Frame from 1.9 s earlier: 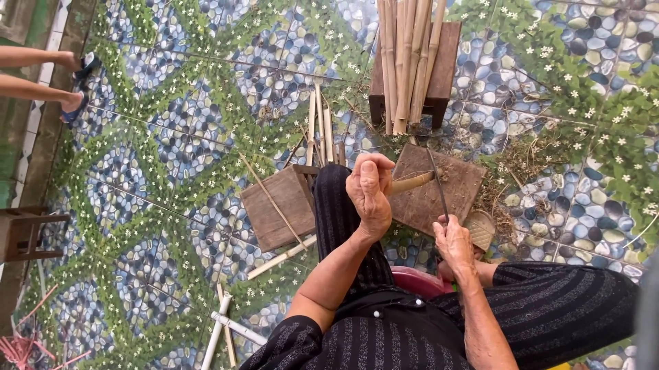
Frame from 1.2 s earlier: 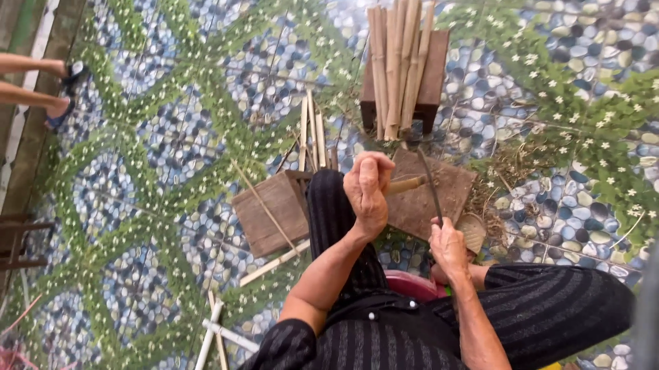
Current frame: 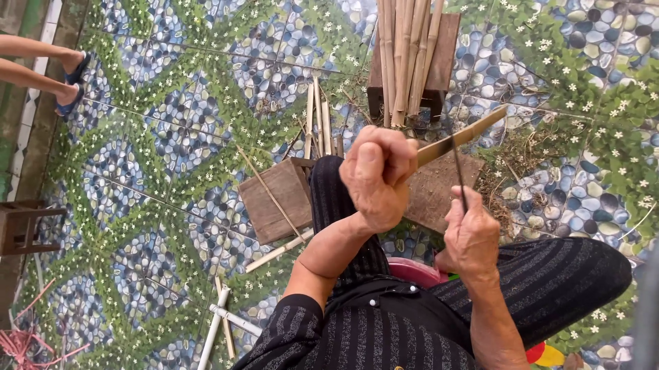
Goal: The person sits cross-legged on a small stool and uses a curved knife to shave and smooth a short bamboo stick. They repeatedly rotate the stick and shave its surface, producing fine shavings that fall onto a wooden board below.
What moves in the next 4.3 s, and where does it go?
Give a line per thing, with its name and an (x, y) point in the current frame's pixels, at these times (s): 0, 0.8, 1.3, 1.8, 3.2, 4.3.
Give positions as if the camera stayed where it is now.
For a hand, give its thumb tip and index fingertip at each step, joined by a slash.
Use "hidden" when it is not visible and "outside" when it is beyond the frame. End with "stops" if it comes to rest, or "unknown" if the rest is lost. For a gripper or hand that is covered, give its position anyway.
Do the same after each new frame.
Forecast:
short bamboo stick: (438, 149) (441, 160) (467, 200) (457, 207) (511, 185) (501, 113)
curved knife: (460, 183) (523, 161) (527, 163) (509, 171) (492, 177) (480, 162)
left hand: (371, 142)/(411, 151) (305, 192)/(353, 200) (411, 199)/(445, 214) (405, 219)/(442, 236) (441, 211)/(433, 205) (429, 178)/(432, 185)
right hand: (460, 200)/(455, 190) (501, 181)/(502, 178) (494, 187)/(508, 182) (483, 189)/(474, 180) (465, 193)/(478, 190) (472, 177)/(498, 150)

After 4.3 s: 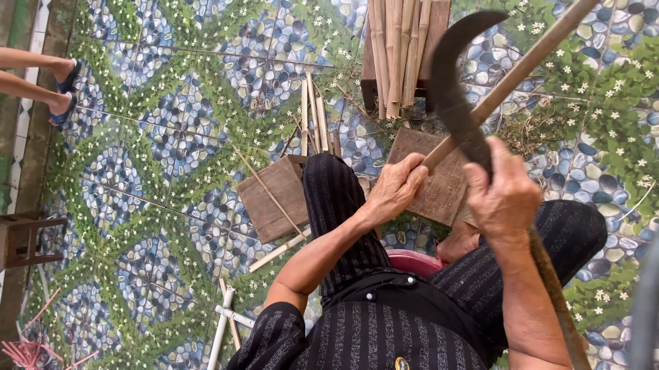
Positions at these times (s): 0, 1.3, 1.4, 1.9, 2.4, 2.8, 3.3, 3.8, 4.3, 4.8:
short bamboo stick: (494, 99) (489, 108) (489, 107) (393, 191) (385, 183) (379, 177) (386, 169) (401, 163) (420, 130) (411, 140)
curved knife: (476, 149) (562, 83) (550, 92) (436, 168) (417, 185) (420, 182) (422, 181) (429, 188) (469, 154) (451, 162)
left hand: (425, 168)/(429, 175) (410, 174)/(413, 179) (409, 172)/(409, 178) (391, 200)/(393, 187) (382, 182)/(387, 179) (372, 176)/(389, 168) (376, 170)/(387, 169) (369, 149)/(389, 169) (356, 109)/(380, 133) (359, 109)/(372, 142)
right hand: (469, 165)/(493, 137) (552, 111)/(568, 94) (552, 119)/(562, 107) (444, 179)/(432, 182) (423, 192)/(412, 200) (426, 190)/(414, 198) (426, 192)/(418, 196) (421, 199)/(418, 191) (463, 168)/(458, 166) (447, 178)/(445, 175)

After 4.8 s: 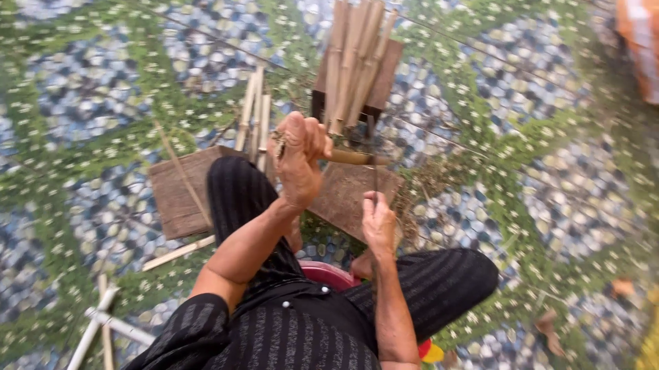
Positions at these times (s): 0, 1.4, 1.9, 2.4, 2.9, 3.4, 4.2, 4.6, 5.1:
short bamboo stick: (342, 156) (352, 162) (343, 166) (342, 165) (346, 168) (350, 170) (346, 173) (347, 175) (326, 172)
curved knife: (375, 185) (359, 193) (364, 195) (356, 196) (370, 193) (372, 194) (366, 197) (370, 204) (353, 207)
left hand: (297, 114)/(304, 150) (332, 123)/(340, 149) (314, 129)/(319, 148) (314, 138)/(311, 150) (326, 137)/(327, 149) (329, 138)/(331, 154) (319, 141)/(325, 158) (326, 142)/(331, 161) (327, 146)/(330, 169)
right hand: (369, 199)/(367, 196) (363, 211)/(357, 204) (364, 205)/(356, 207) (359, 211)/(348, 211) (369, 207)/(359, 208) (373, 205)/(361, 208) (363, 209)/(355, 212) (363, 215)/(363, 215) (347, 213)/(347, 221)

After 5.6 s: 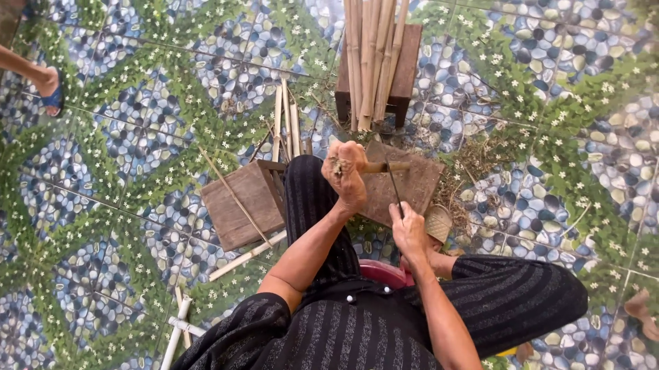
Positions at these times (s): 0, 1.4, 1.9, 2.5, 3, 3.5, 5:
left hand: (346, 143)/(358, 165) (320, 146)/(334, 164) (340, 148)/(353, 168) (346, 149)/(354, 172) (353, 150)/(357, 175) (358, 155)/(359, 177) (316, 145)/(332, 165)

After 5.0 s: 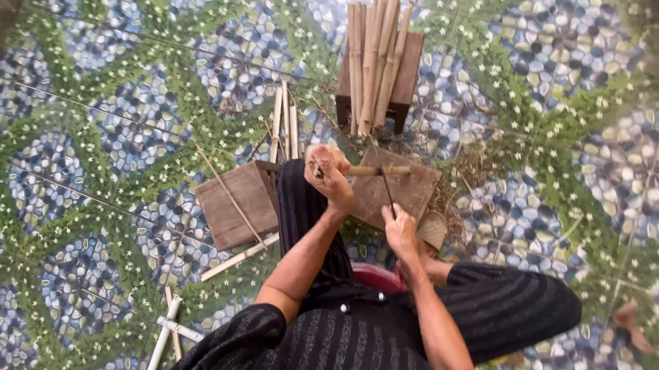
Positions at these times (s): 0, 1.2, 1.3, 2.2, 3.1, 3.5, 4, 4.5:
short bamboo stick: (360, 171) (347, 162) (347, 163) (356, 160) (368, 176) stops
curved knife: (390, 200) (373, 197) (370, 200) (380, 201) (391, 199) (391, 204) stops
left hand: (317, 146)/(332, 166) (285, 136)/(300, 150) (283, 134)/(303, 150) (298, 131)/(319, 143) (340, 150)/(346, 176) (339, 154)/(353, 180) (333, 151)/(352, 178) (330, 156)/(344, 180)
right hand: (387, 204)/(389, 209) (371, 204)/(374, 207) (366, 207)/(371, 207) (374, 207)/(378, 211) (387, 206)/(388, 212) (384, 209)/(393, 211) (380, 209)/(383, 209) (381, 211)/(383, 214)

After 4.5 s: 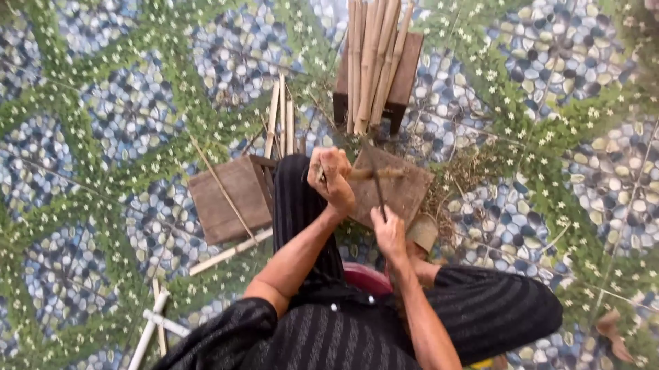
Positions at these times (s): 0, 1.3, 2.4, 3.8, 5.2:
short bamboo stick: (360, 174) (361, 170) (372, 162) (366, 153) (378, 162)
curved knife: (380, 199) (390, 194) (394, 196) (404, 202) (419, 201)
left hand: (325, 148)/(339, 173) (328, 144)/(340, 168) (352, 138)/(357, 160) (346, 132)/(358, 143) (362, 148)/(367, 158)
right hand: (374, 207)/(376, 210) (386, 200)/(388, 206) (391, 202)/(390, 213) (399, 222)/(410, 224) (415, 211)/(421, 212)

